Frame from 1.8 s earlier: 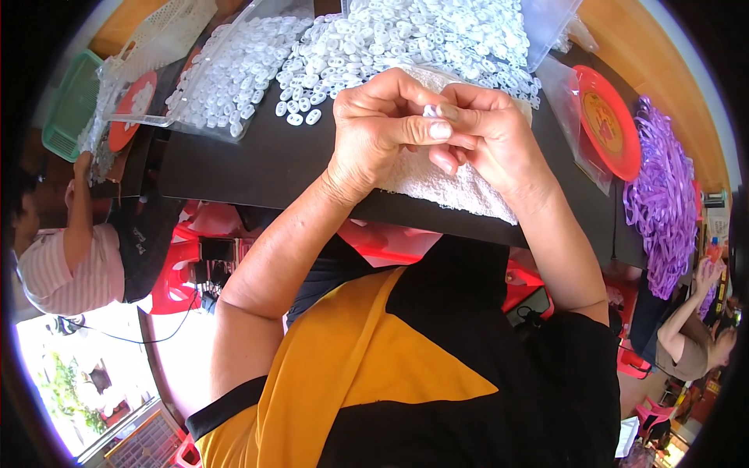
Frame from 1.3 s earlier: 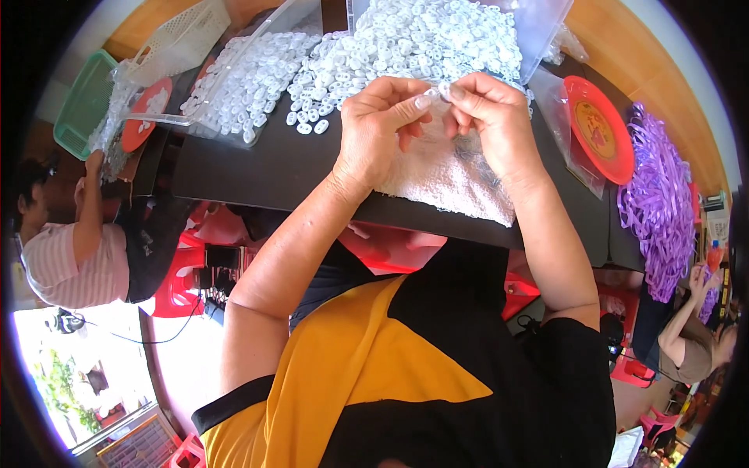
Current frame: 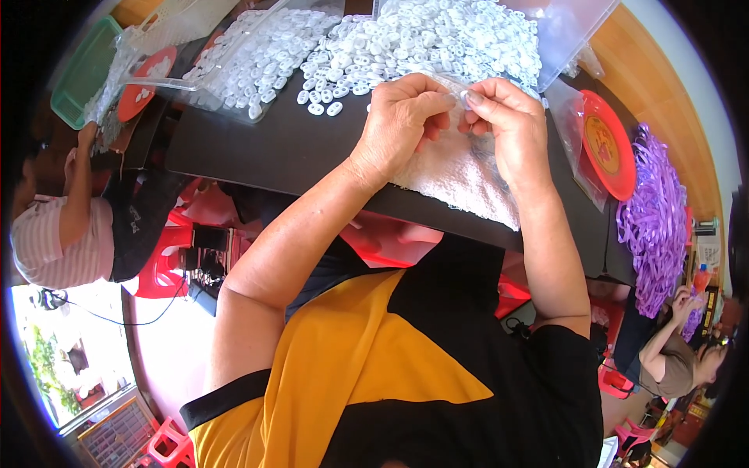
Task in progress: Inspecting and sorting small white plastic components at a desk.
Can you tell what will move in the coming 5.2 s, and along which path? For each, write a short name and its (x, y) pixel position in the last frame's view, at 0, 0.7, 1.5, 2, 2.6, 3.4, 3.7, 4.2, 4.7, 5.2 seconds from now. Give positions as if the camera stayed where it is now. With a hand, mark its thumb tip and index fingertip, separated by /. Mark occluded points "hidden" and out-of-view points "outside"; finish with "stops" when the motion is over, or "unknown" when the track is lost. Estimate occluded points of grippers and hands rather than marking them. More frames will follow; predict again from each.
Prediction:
left hand: (447, 98)/(449, 107) (444, 96)/(446, 107) (453, 96)/(450, 106) (453, 95)/(447, 106) (452, 97)/(450, 105) (451, 99)/(449, 110) (450, 98)/(447, 108) (450, 95)/(447, 105) (473, 121)/(470, 105) (470, 121)/(456, 110)
right hand: (472, 95)/(466, 98) (469, 92)/(462, 97) (484, 85)/(476, 91) (475, 89)/(470, 98) (474, 90)/(469, 99) (464, 92)/(465, 111) (461, 91)/(460, 110) (467, 89)/(463, 104) (470, 98)/(463, 118) (471, 104)/(464, 126)

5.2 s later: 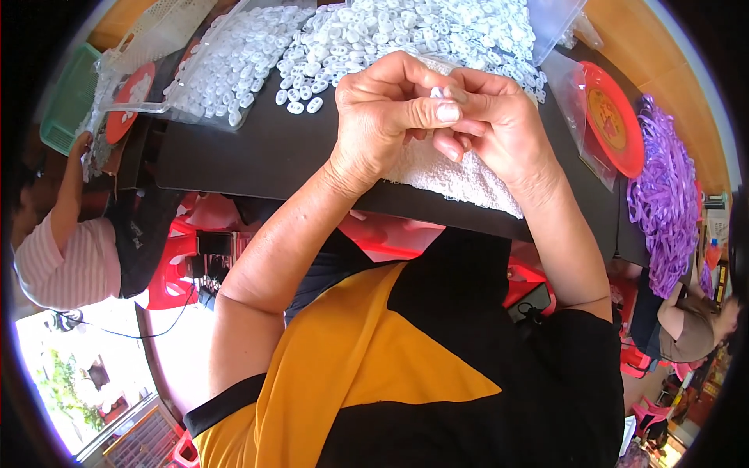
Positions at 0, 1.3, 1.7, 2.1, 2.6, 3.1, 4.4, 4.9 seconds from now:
white oval plastic piece: (440, 94) (408, 66) hidden hidden hidden hidden hidden hidden
small clear plastic cover: hidden hidden hidden hidden (453, 71) (450, 76) (446, 86) (442, 94)
left hand: (458, 105)/(442, 94) (420, 76)/(409, 59) outside (453, 111)/(457, 103) (433, 69)/(440, 76) (434, 77)/(436, 84) (434, 86)/(436, 94) (363, 63)/(365, 57)
right hand: (456, 86)/(452, 111) (469, 61)/(459, 78) (495, 46)/(486, 60) (504, 45)/(498, 58) (472, 71)/(472, 61) (468, 79)/(462, 73) (455, 90)/(451, 83) (451, 90)/(446, 83)

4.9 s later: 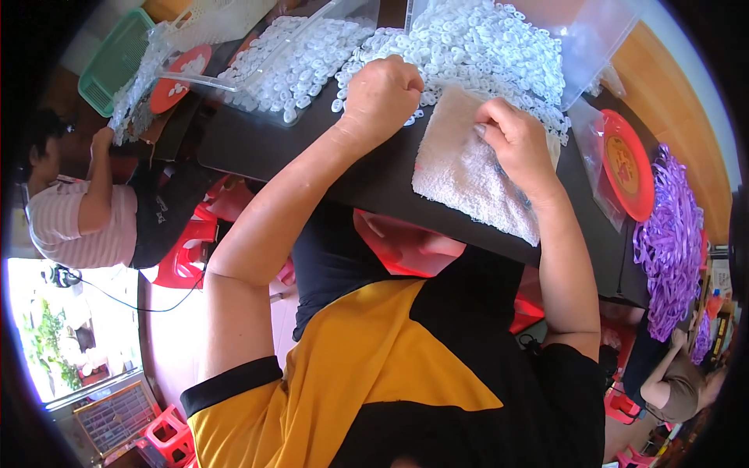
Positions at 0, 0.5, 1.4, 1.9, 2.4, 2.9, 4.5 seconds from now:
small clear plastic cover: (479, 126) (480, 127) (477, 127) (476, 127) (476, 127) (477, 126) (493, 106)
left hand: (413, 88)/(415, 83) (409, 98)/(404, 89) (405, 110)/(399, 102) (400, 107)/(399, 97) (406, 111)/(403, 102) (414, 113)/(414, 105) (489, 111)/(487, 111)
right hand: (488, 124)/(484, 117) (491, 125)/(487, 121) (489, 127)/(486, 123) (489, 126)/(485, 120) (489, 127)/(486, 121) (486, 126)/(486, 119) (499, 106)/(499, 103)

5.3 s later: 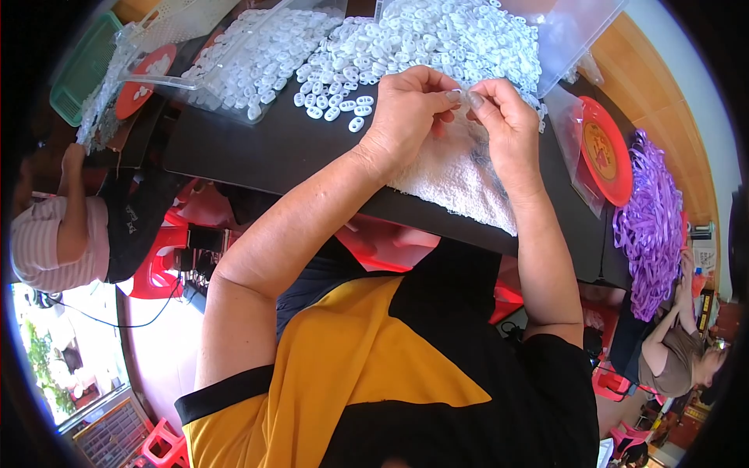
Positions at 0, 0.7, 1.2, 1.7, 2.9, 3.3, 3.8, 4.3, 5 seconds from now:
left hand: (455, 94)/(455, 91) (455, 100)/(454, 96) (456, 97)/(455, 94) (453, 99)/(452, 96) (462, 105)/(457, 112) (457, 102)/(455, 108) (461, 104)/(457, 110) (454, 108)/(451, 109) (459, 109)/(457, 106)
right hand: (472, 99)/(473, 96) (472, 102)/(472, 98) (470, 99)/(472, 97) (472, 105)/(472, 96) (469, 106)/(468, 105) (471, 101)/(471, 98) (471, 106)/(469, 101) (475, 95)/(471, 85) (411, 54)/(405, 50)

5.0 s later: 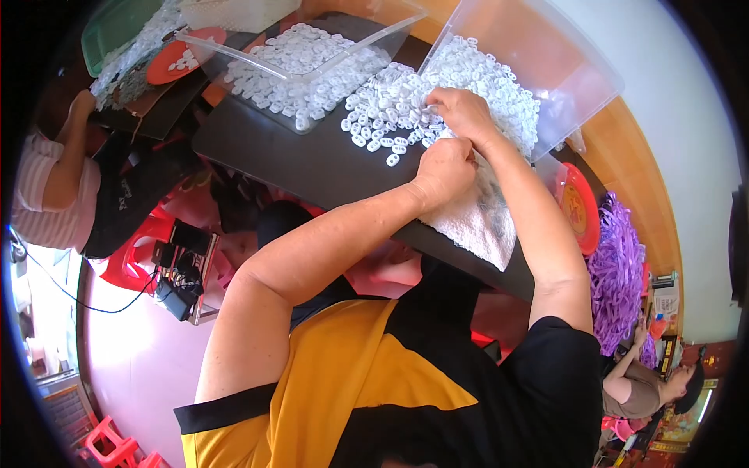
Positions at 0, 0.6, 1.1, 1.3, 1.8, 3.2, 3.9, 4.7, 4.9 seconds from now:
white oval plastic piece: (428, 108) hidden hidden hidden (496, 142) (481, 152) (491, 143) stops
left hand: (471, 162)/(468, 159) (465, 142)/(461, 143) (467, 141)/(462, 146) (467, 141)/(462, 145) (472, 145)/(468, 147) (474, 153)/(470, 160) (477, 148)/(472, 154) stops
right hand: (437, 108)/(432, 103) (490, 152)/(482, 148) (475, 163)/(472, 144) (476, 163)/(480, 154) (499, 140)/(492, 142) (484, 153)/(481, 149) (497, 147)/(492, 135) stops

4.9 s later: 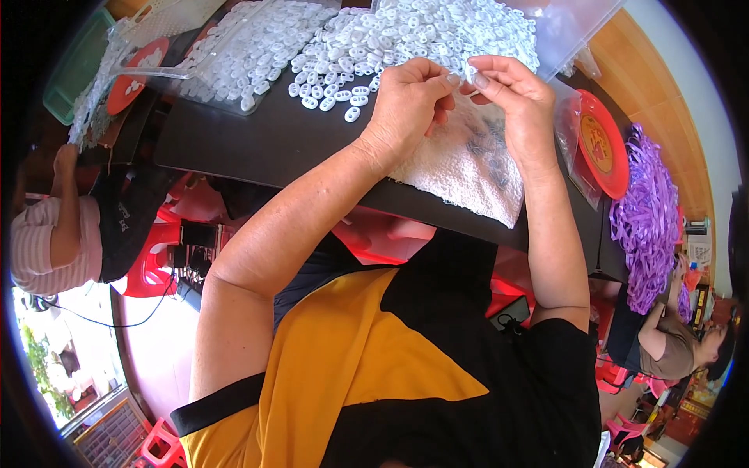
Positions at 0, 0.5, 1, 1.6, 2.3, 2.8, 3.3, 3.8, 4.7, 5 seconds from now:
white oval plastic piece: (470, 73) (463, 76) (467, 80) (464, 85) (474, 96) (474, 102) (471, 102) (432, 59) hidden hidden
left hand: (456, 80)/(453, 89) (458, 80)/(455, 89) (460, 86)/(456, 91) (459, 87)/(455, 93) (482, 112)/(472, 88) (486, 121)/(474, 92) (479, 118)/(469, 97) (442, 69)/(429, 57) (423, 119)/(417, 110) (440, 93)/(438, 102)
right hand: (478, 78)/(472, 62) (473, 77)/(464, 67) (477, 79)/(470, 81) (469, 81)/(464, 93) (486, 85)/(480, 107) (487, 90)/(483, 120) (484, 92)/(474, 118) (472, 77)/(467, 97) (470, 92)/(466, 90) (460, 108)/(446, 90)

